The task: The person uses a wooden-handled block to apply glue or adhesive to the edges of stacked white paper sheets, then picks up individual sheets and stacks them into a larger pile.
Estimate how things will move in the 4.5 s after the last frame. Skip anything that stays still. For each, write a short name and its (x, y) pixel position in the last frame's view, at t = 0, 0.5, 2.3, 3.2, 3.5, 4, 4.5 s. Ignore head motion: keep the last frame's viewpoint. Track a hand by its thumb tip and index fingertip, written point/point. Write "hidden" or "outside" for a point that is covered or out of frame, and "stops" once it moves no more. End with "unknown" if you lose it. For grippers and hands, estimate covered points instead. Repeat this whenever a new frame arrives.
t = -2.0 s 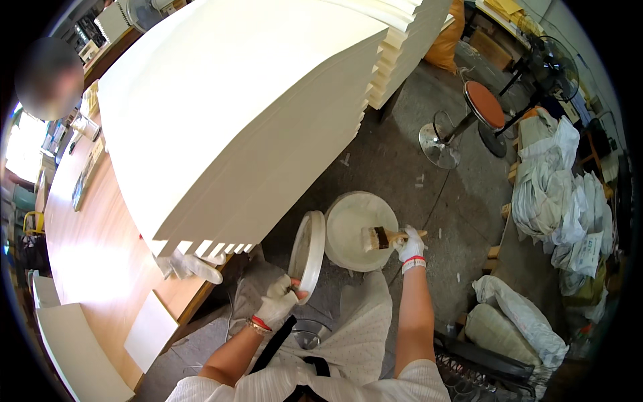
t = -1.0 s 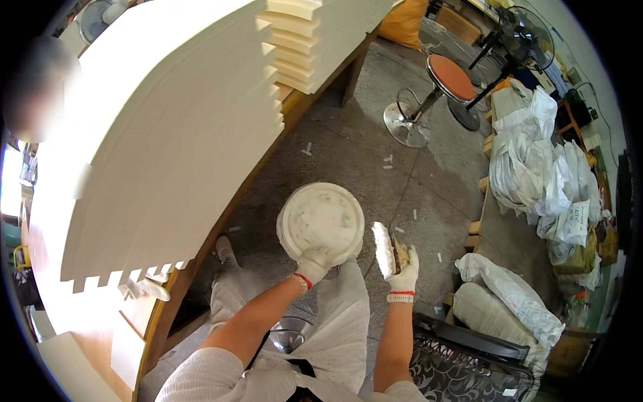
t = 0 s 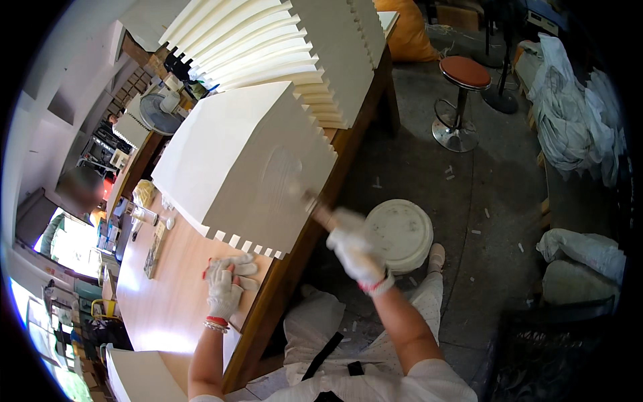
wide wooden-handled glue brush: (321, 213) (346, 161) (294, 234) (267, 237) (353, 104) (341, 98) (317, 114)
left hand: (234, 280)/(231, 267) (170, 172)/(168, 147) (213, 149)/(219, 134) (212, 152)/(219, 134) (209, 147)/(220, 135) (211, 155)/(218, 141) (209, 158)/(210, 140)
right hand: (330, 240)/(327, 239) (343, 199)/(338, 193) (291, 279)/(288, 271) (298, 265)/(291, 263) (362, 125)/(361, 129) (350, 125)/(348, 121) (349, 127)/(345, 122)

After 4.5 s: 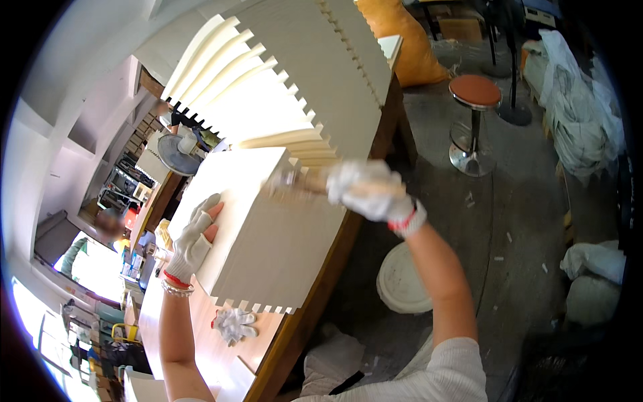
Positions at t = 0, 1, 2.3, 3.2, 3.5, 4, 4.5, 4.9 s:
wide wooden-handled glue brush: (311, 182) (304, 208) (362, 194) (379, 206) (381, 202) (364, 224) (369, 223) (346, 267)
left hand: (214, 225)/(216, 203) (210, 221)/(210, 200) (209, 222)/(215, 205) (204, 224)/(210, 202) (200, 225)/(209, 206) (202, 224)/(210, 203) stops
right hand: (345, 193)/(340, 188) (343, 203)/(341, 201) (370, 215)/(371, 211) (380, 226)/(379, 220) (381, 221)/(382, 217) (372, 239)/(372, 235) (373, 246)/(374, 241) (342, 300)/(339, 292)

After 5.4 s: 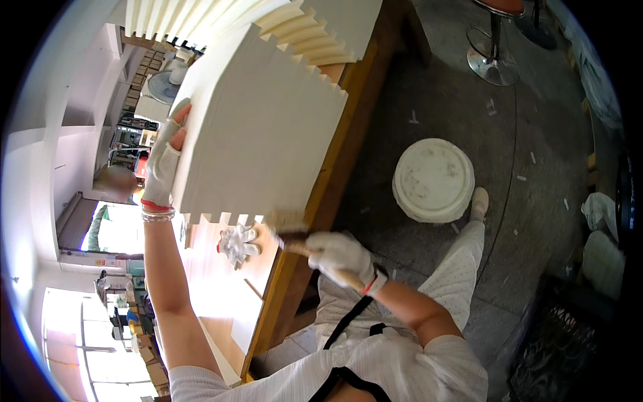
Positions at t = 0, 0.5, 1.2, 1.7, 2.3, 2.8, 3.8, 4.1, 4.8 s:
wide wooden-handled glue brush: (296, 242) (280, 233) (279, 110) (233, 174) (343, 14) (324, 126) (352, 134) (300, 263) (281, 147)
left hand: (180, 130)/(189, 112) (182, 128)/(191, 109) (194, 126)/(197, 106) (195, 126)/(197, 105) (190, 131)/(196, 112) (178, 130)/(191, 115) (181, 133)/(190, 115) (177, 134)/(187, 117) (192, 121)/(196, 109)
right hand: (318, 266)/(313, 262) (301, 261)/(295, 253) (285, 193)/(278, 183) (264, 239)/(255, 237) (347, 33)/(348, 26) (354, 131)/(353, 120) (363, 159)/(362, 156) (326, 270)/(323, 268) (286, 212)/(281, 205)

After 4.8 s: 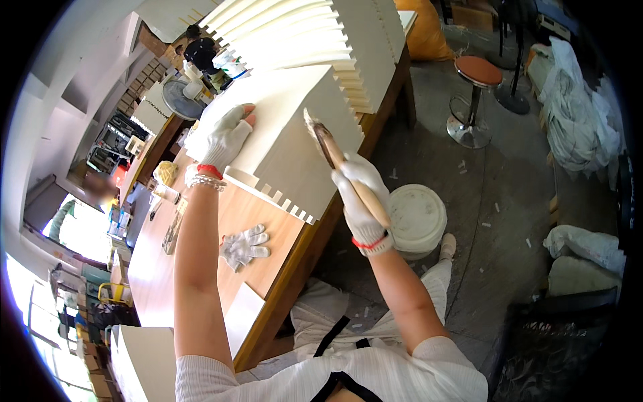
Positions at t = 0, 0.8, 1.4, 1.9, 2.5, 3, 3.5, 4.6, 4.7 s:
wide wooden-handled glue brush: (333, 153) (424, 215) (418, 218) stops
white paper pad: (261, 113) (261, 113) (241, 116) (232, 109) (202, 272) (219, 286) stops
left hand: (249, 120)/(249, 113) (210, 175)/(239, 173) (202, 141)/(229, 148) (186, 155)/(201, 146) (178, 327)/(182, 312) (207, 326)/(210, 321) (211, 330)/(212, 329) (241, 360)/(219, 350) (241, 360)/(219, 350)
right hand: (327, 199)/(324, 194) (431, 217)/(438, 213) (434, 215)/(431, 213) (356, 253)/(350, 251) (239, 234)/(246, 234) (233, 266)/(238, 265) (234, 269)/(238, 265) (238, 271)/(245, 263) (238, 271)/(245, 262)

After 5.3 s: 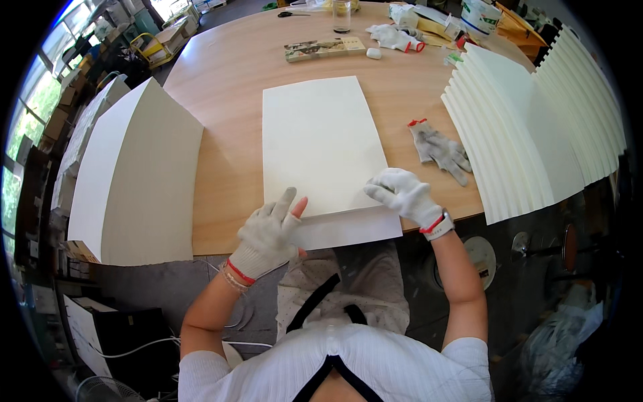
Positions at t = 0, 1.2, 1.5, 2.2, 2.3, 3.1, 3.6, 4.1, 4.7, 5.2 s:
white paper pad: (323, 144) (323, 144) (323, 144) (323, 144) (323, 144) (312, 132) (193, 117) (101, 174) (98, 158) (98, 158)
dirty work glove with red cuff: (439, 150) (439, 150) (393, 170) (384, 203) (436, 177) (454, 190) stops
printed paper binding strip with white back: (344, 228) (334, 203) (327, 205) (330, 203) (330, 203) (319, 188) (163, 228) (96, 228) (72, 245) (72, 245)
left hand: (299, 248)/(300, 197) (311, 200)/(356, 194) (304, 198)/(357, 194) (304, 201)/(355, 199) (309, 198)/(358, 198) (304, 187)/(301, 202) (171, 223)/(169, 207) (82, 231)/(76, 243) (83, 243)/(53, 227) (528, 150)/(524, 167)
right hand: (367, 192)/(377, 190) (389, 163)/(393, 152) (409, 178)/(399, 171) (390, 211)/(394, 210) (436, 184)/(438, 177) (363, 110)/(353, 115) (279, 93)/(272, 78) (126, 133)/(147, 123) (263, 139)/(259, 134) (460, 201)/(448, 195)

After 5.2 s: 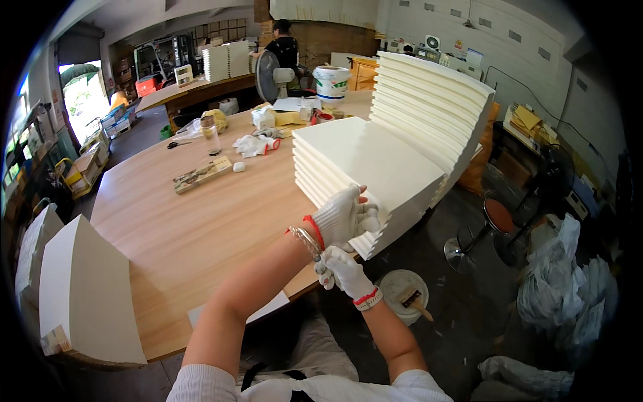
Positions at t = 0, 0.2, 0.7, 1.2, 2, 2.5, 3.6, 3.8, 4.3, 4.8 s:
white paper pad: (372, 163) (371, 159) (363, 146) (222, 255) (215, 256) (213, 256) (213, 249) stops
left hand: (362, 187)/(368, 201) (358, 171)/(360, 189) (328, 150)/(336, 152) (185, 275)/(193, 266) (202, 330)/(187, 312) (207, 336)/(188, 313) (271, 323)/(248, 276) (275, 313)/(251, 270) (248, 335)/(227, 294) (261, 318)/(254, 283)
right hand: (325, 256)/(316, 256) (339, 259)/(329, 255) (334, 253)/(318, 252) (273, 246)/(271, 251) (265, 253)/(269, 253) (264, 255)/(274, 253) (262, 269)/(264, 271) stops

